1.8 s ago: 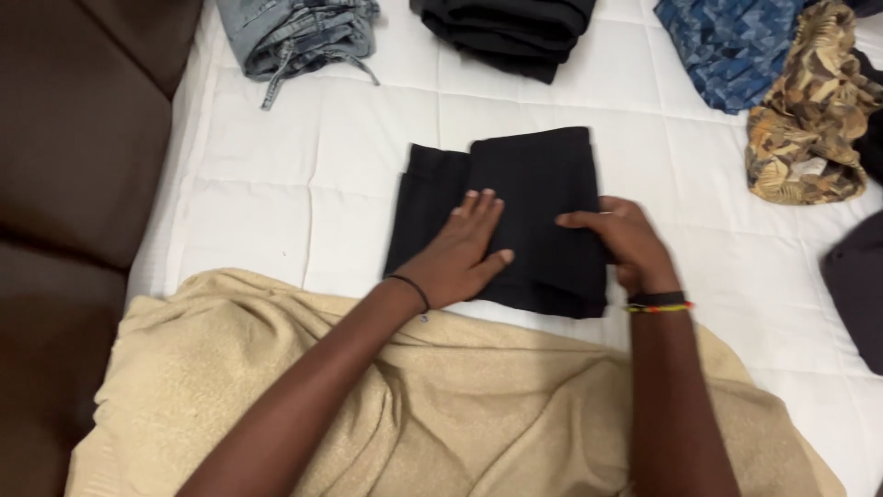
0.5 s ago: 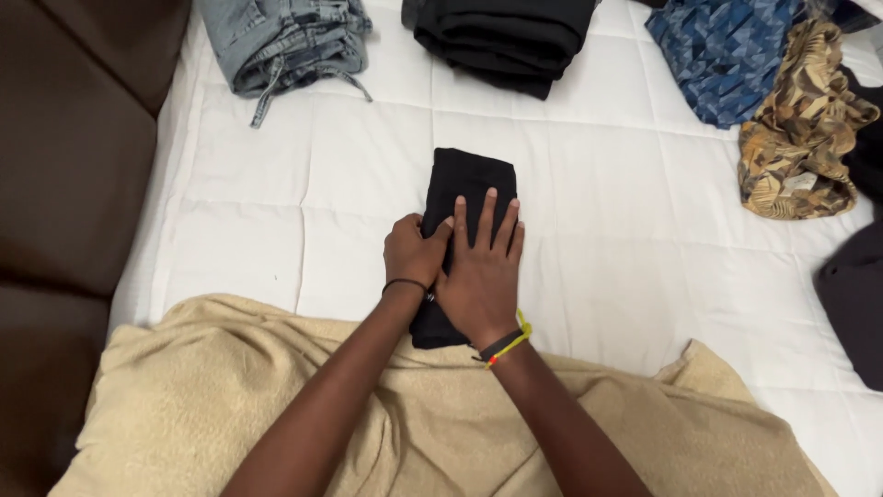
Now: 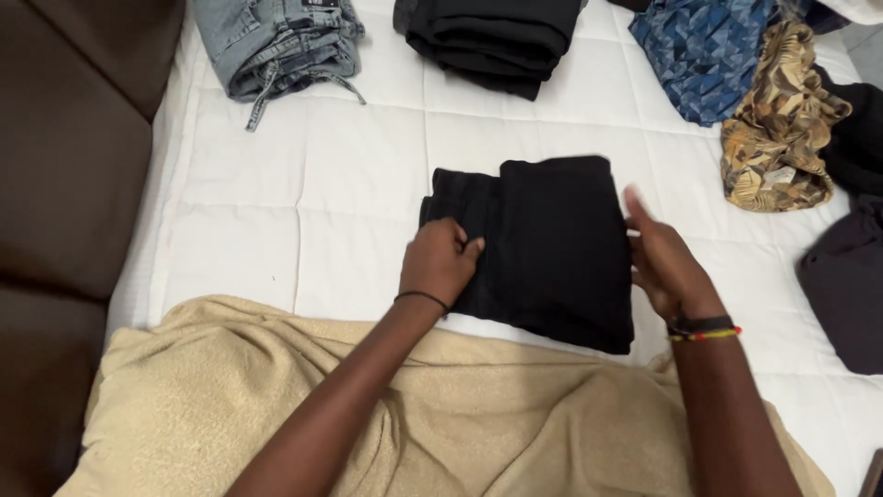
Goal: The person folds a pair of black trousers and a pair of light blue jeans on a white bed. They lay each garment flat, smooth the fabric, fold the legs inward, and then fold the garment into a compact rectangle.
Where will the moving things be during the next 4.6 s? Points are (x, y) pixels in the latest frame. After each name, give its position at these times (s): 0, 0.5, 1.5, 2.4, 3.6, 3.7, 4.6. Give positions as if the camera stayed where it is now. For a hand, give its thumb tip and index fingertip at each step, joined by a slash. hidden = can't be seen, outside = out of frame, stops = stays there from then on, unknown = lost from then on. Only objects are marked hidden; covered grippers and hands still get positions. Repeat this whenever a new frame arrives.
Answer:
black trousers: (531, 251) (518, 252) (506, 243) (490, 253) (490, 253) (490, 253) outside
left hand: (490, 235)/(474, 245) (537, 241)/(508, 247) (549, 234)/(546, 200) (501, 257)/(492, 208) (512, 233)/(502, 189) (500, 214)/(476, 170) outside
right hand: (636, 194)/(603, 220) (583, 232)/(609, 269) (491, 272)/(504, 228) (503, 243)/(507, 203) (516, 255)/(524, 220) (511, 259)/(526, 222) outside

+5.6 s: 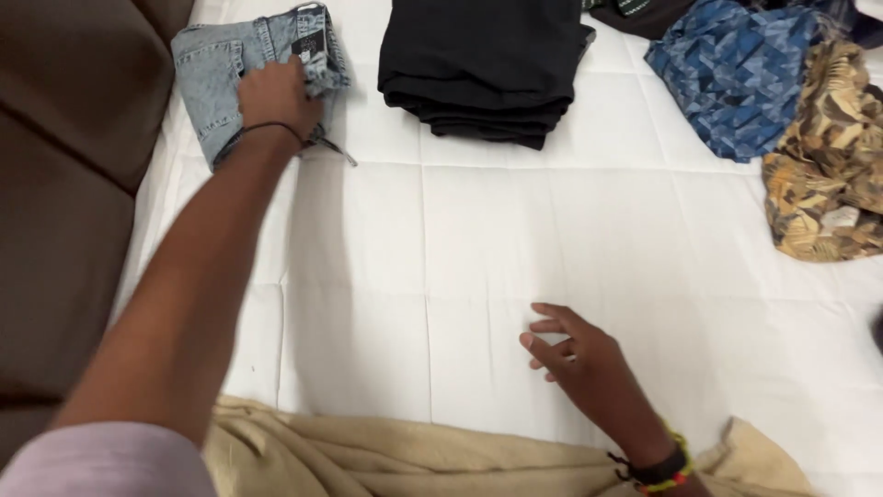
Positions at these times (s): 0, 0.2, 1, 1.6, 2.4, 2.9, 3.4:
light blue jeans: (259, 83) (280, 132) (431, 331) (374, 292) (435, 276) (434, 282) (482, 266)
left hand: (314, 104)/(289, 74) (279, 112)/(257, 89) (403, 333)/(388, 288) (216, 316)/(174, 318) (219, 319)/(195, 330) (221, 317)/(196, 331) (196, 319)/(173, 324)
right hand: (524, 333)/(535, 306) (532, 327)/(521, 311) (495, 348)/(487, 309) (486, 331)/(518, 301) (780, 313)/(794, 317) (606, 297)/(633, 232) unknown

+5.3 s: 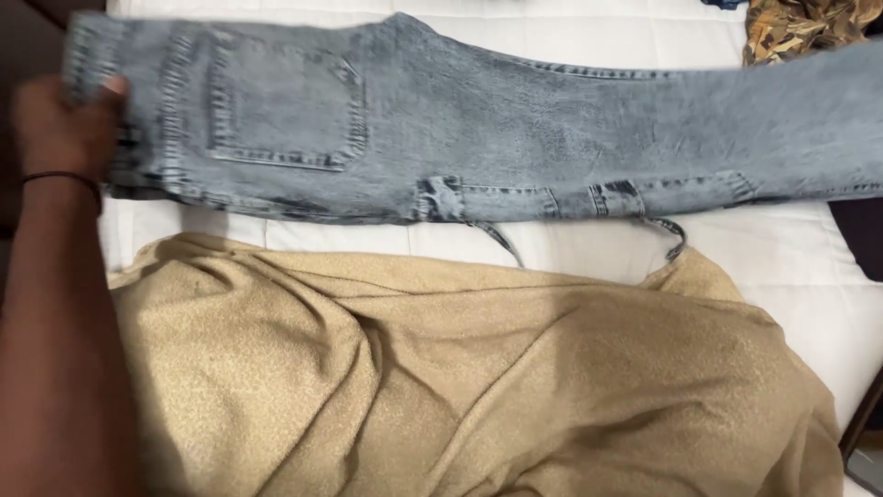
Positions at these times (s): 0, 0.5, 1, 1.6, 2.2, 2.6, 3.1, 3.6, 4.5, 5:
light blue jeans: (483, 135) (450, 138) (468, 146) stops
left hand: (123, 90)/(102, 111) (86, 110)/(35, 125) (105, 96)/(76, 69) (375, 125)/(347, 74) (557, 136)/(554, 87) (679, 177)/(693, 126) (674, 207)/(680, 157) (557, 127)/(524, 72) (526, 134)/(520, 85) (516, 134)/(502, 84)

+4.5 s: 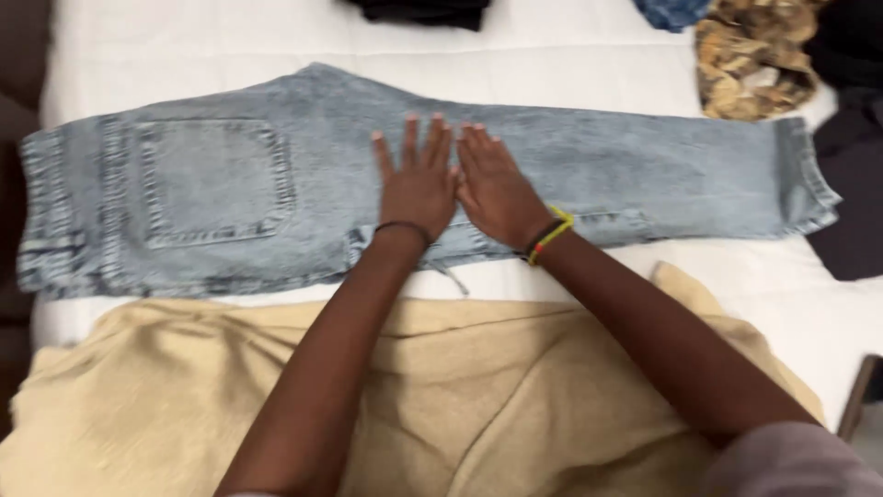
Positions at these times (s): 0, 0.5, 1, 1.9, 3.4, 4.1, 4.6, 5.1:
light blue jeans: (421, 186) (421, 186) (421, 186) (443, 178) (461, 171) stops
dark purple garment: (851, 193) (851, 193) outside outside stops
left hand: (466, 173)/(456, 125) (454, 175)/(436, 127) (450, 174)/(431, 129) (426, 248)/(433, 228) (566, 192)/(556, 144) (656, 199)/(648, 142) (268, 159)/(218, 106) (472, 151)/(459, 103)
right hand: (465, 180)/(462, 133) (730, 180)/(769, 146) (833, 248)/outside (825, 244)/(818, 220) (589, 181)/(604, 134) (749, 193)/(792, 159) (757, 201)/(764, 189) (561, 164)/(588, 108)

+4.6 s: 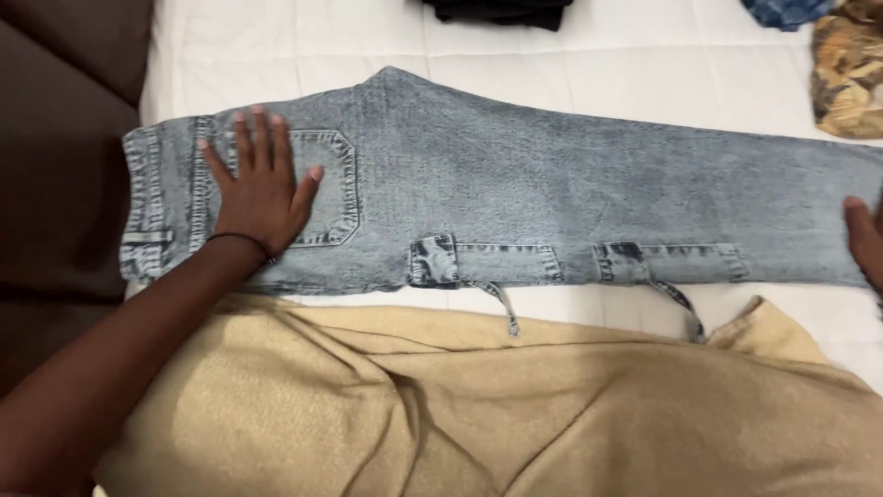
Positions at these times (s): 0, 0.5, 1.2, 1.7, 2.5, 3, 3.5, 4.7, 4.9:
light blue jeans: (504, 197) (504, 197) (482, 184) (478, 184) (464, 173) (453, 178) (445, 176) (449, 187) (449, 187)
left hand: (317, 170)/(274, 120) (513, 161)/(502, 113) (515, 160)/(500, 112) (633, 132)/(624, 143) (617, 167)/(598, 173) (622, 171)/(599, 128) (617, 133)/(583, 115) (639, 182)/(624, 128) (635, 173)/(620, 120)
right hand: (837, 215)/(846, 201) (607, 174)/(638, 116) outside (625, 186)/(657, 171) (661, 162)/(709, 122) (645, 181)/(695, 131) (646, 181)/(688, 130) (615, 178)/(620, 133) (718, 162)/(761, 122)

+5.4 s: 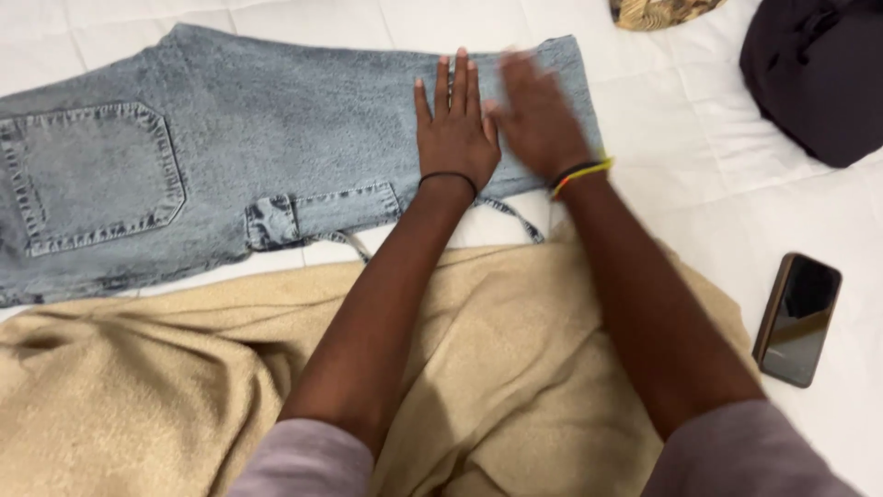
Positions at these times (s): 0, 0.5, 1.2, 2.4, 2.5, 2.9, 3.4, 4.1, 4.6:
light blue jeans: (283, 145) (283, 145) (283, 145) (312, 139) (318, 138) (206, 156) (187, 167) stops
left hand: (490, 112)/(469, 61) (561, 99)/(543, 52) (544, 112)/(531, 56) (536, 93)/(509, 57) (506, 70)/(485, 49) (278, 127)/(336, 90) (325, 127)/(323, 124) (398, 108)/(391, 83) (376, 119)/(323, 77)
right hand: (483, 113)/(497, 64) (510, 112)/(520, 54) (528, 96)/(534, 56) (579, 117)/(615, 100) (572, 99)/(606, 60) (371, 100)/(397, 83) (351, 183)/(392, 96) (377, 166)/(399, 100) (387, 151)/(397, 103)

